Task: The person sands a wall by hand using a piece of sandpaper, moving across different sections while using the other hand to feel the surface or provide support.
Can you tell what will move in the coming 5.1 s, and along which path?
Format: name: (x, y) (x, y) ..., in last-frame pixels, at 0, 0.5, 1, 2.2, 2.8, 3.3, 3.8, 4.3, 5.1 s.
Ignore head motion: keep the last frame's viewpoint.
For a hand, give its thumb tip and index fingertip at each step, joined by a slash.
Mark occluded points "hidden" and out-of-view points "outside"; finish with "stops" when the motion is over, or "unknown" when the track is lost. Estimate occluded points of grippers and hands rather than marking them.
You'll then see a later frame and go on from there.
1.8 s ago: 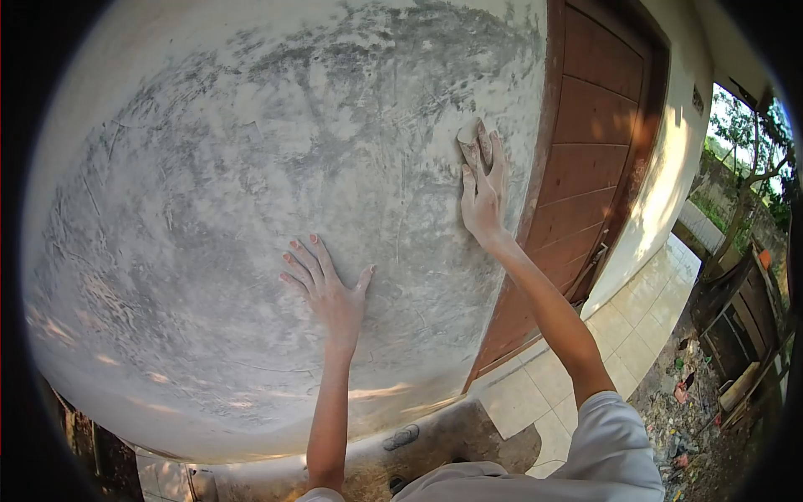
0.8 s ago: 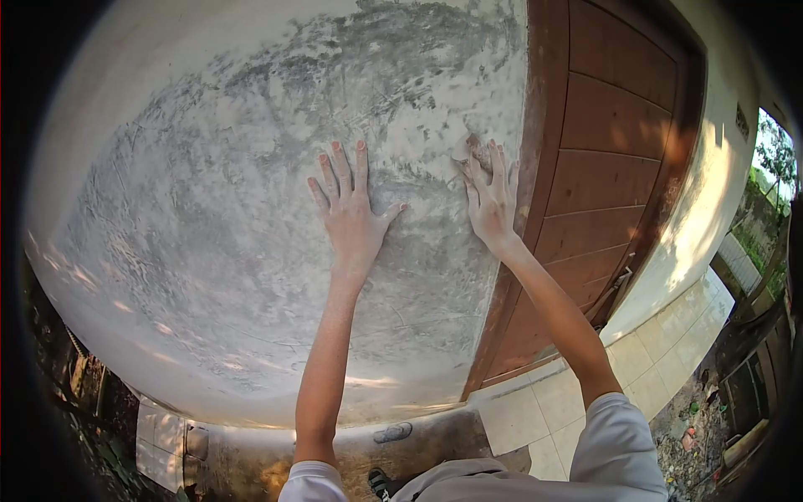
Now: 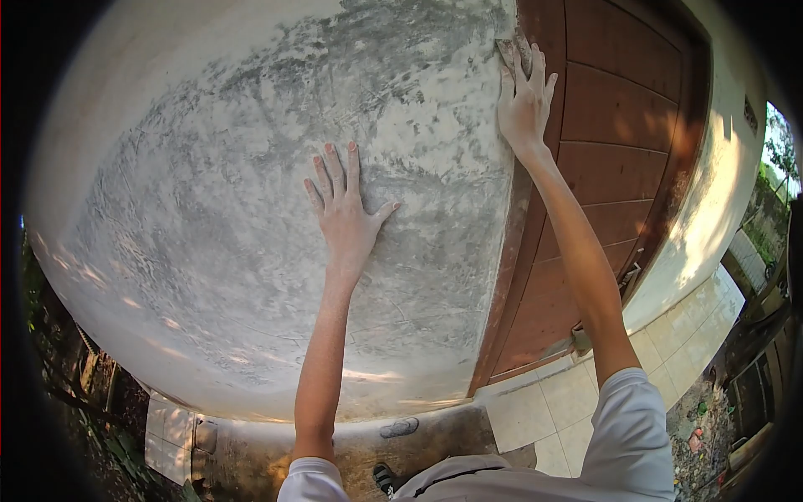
folded piece of brown sandpaper: (514, 55) (510, 56) (509, 75) (499, 58) (499, 64) (498, 54) (496, 53) (465, 71) (379, 119)
right hand: (501, 81)/(506, 51) (503, 79)/(506, 47) (502, 106)/(500, 74) (497, 87)/(494, 49) (490, 97)/(492, 62) (485, 85)/(490, 49) (491, 79)/(491, 46) (460, 103)/(452, 74) (393, 149)/(373, 121)

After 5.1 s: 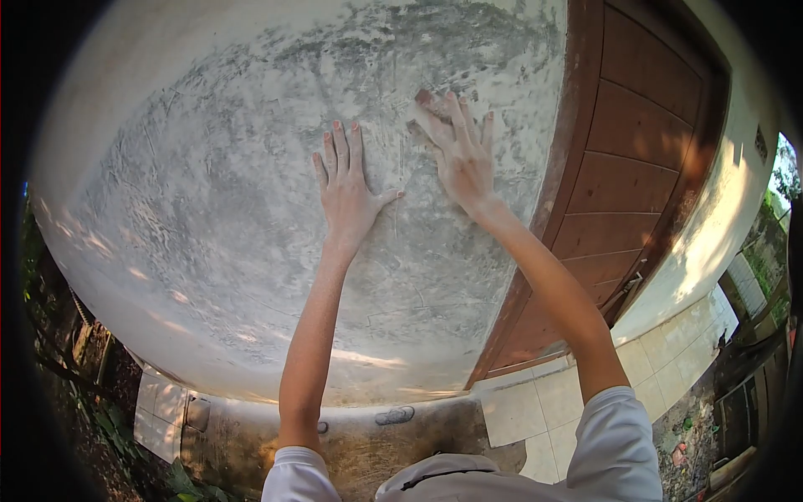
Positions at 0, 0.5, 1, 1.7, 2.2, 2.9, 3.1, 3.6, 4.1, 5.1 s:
folded piece of brown sandpaper: (433, 110) (457, 102) (479, 85) (418, 162) (441, 148) (442, 134) (513, 83) (525, 84) (525, 86) (448, 113)
right hand: (442, 141)/(428, 111) (453, 135)/(449, 106) (471, 111)/(473, 81) (443, 179)/(418, 161) (463, 163)/(448, 136) (469, 145)/(455, 119) (506, 119)/(506, 88) (520, 115)/(526, 83) (515, 128)/(516, 97) (470, 135)/(453, 117)

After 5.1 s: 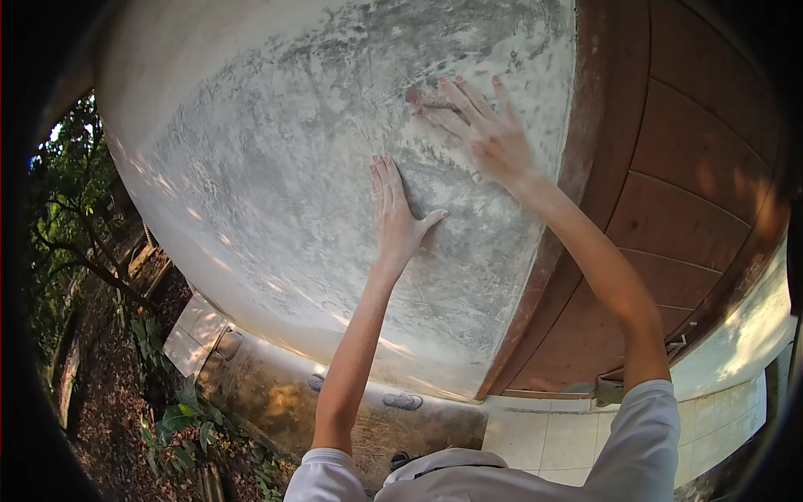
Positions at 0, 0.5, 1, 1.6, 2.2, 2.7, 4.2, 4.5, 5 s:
folded piece of brown sandpaper: (428, 107) (406, 131) (412, 154) (423, 143) (464, 117) (472, 95) (455, 161) (522, 77) (519, 78)
right hand: (457, 132)/(430, 111) (440, 147)/(415, 130) (446, 166)/(424, 143) (463, 159)/(439, 147) (498, 146)/(479, 117) (492, 132)/(482, 109) (475, 189)/(458, 167) (511, 110)/(514, 82) (510, 113)/(507, 84)

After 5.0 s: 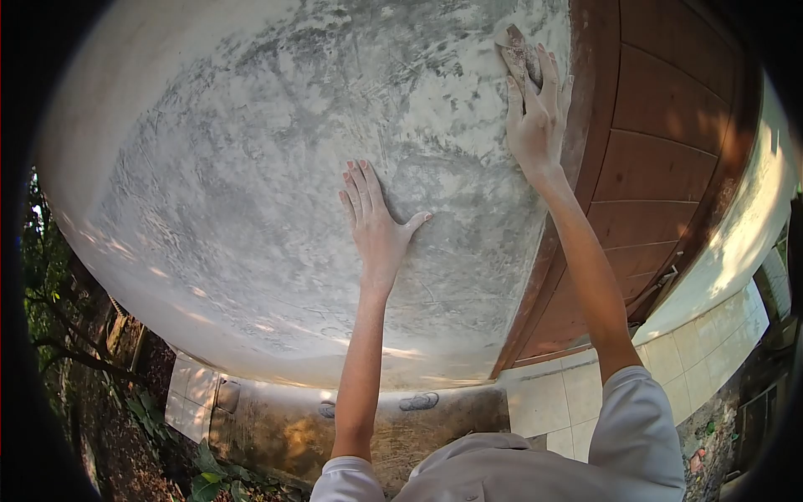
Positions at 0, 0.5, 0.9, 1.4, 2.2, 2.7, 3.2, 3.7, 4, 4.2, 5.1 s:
folded piece of brown sandpaper: (519, 55) (530, 74) (479, 147) (467, 202) (431, 148) (500, 139) (545, 141) (547, 97) (494, 158) (546, 43) (456, 172)
left hand: (435, 216)/(361, 164) (432, 217)/(360, 166) (432, 218)/(361, 167) (436, 216)/(362, 166) (420, 237)/(350, 190) (418, 237)/(351, 193) (420, 239)/(352, 194) (422, 239)/(354, 195) (426, 242)/(358, 199) (437, 233)/(360, 196) (466, 216)/(390, 174)
right hand: (512, 90)/(509, 62) (526, 105)/(524, 84) (489, 173)/(481, 151) (477, 219)/(470, 208) (435, 180)/(427, 154) (482, 164)/(485, 144) (524, 158)/(529, 134) (525, 128)/(532, 103) (499, 180)/(496, 157) (526, 97)/(529, 74) (475, 192)/(463, 174)

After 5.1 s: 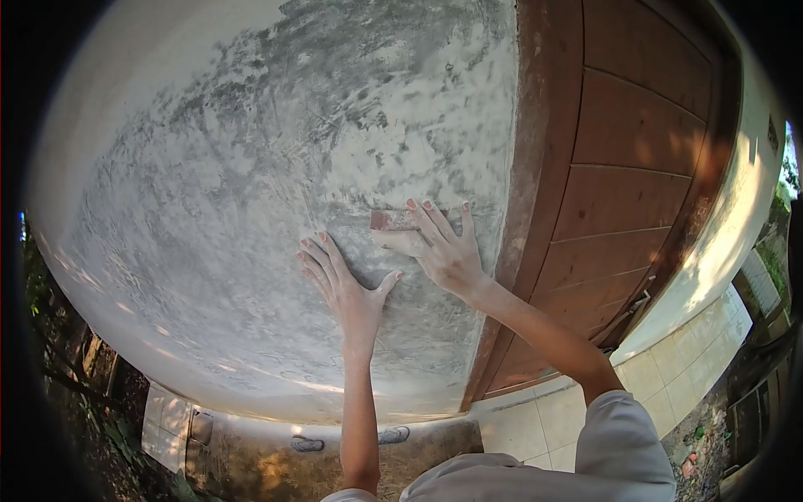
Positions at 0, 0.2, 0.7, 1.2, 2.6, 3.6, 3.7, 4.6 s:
folded piece of brown sandpaper: (394, 226) (442, 86) (366, 139) (331, 224) (446, 146) (301, 307) (325, 318) (281, 328)
left hand: (405, 274)/(321, 235) (404, 274)/(319, 236) (403, 277)/(319, 236) (406, 279)/(322, 243) (428, 314)/(365, 305) (320, 306)/(291, 298) (344, 322)/(317, 311) (295, 328)/(274, 323)
right hand: (416, 246)/(401, 229) (453, 125)/(450, 100) (398, 165)/(392, 147) (380, 227)/(361, 216) (443, 183)/(444, 164) (436, 297)/(420, 290) (437, 298)/(421, 289) (413, 291)/(415, 268)

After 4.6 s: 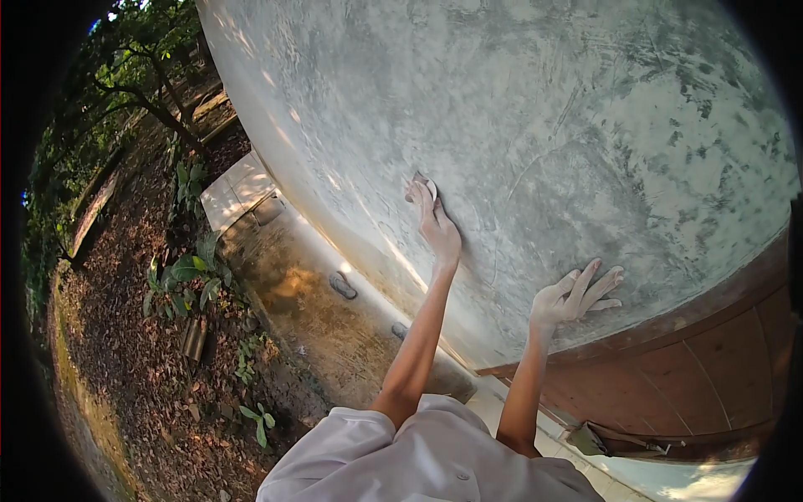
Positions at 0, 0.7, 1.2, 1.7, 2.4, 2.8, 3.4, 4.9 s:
folded piece of brown sandpaper: (422, 190) (366, 100) (368, 161) (389, 212) (360, 197) (392, 223) (388, 226) (387, 233)
left hand: (435, 201)/(419, 180) (380, 113)/(364, 93) (377, 168)/(366, 154) (396, 215)/(386, 205) (366, 199)/(363, 196) (399, 229)/(390, 218) (395, 231)/(386, 222) (375, 227)/(372, 226)

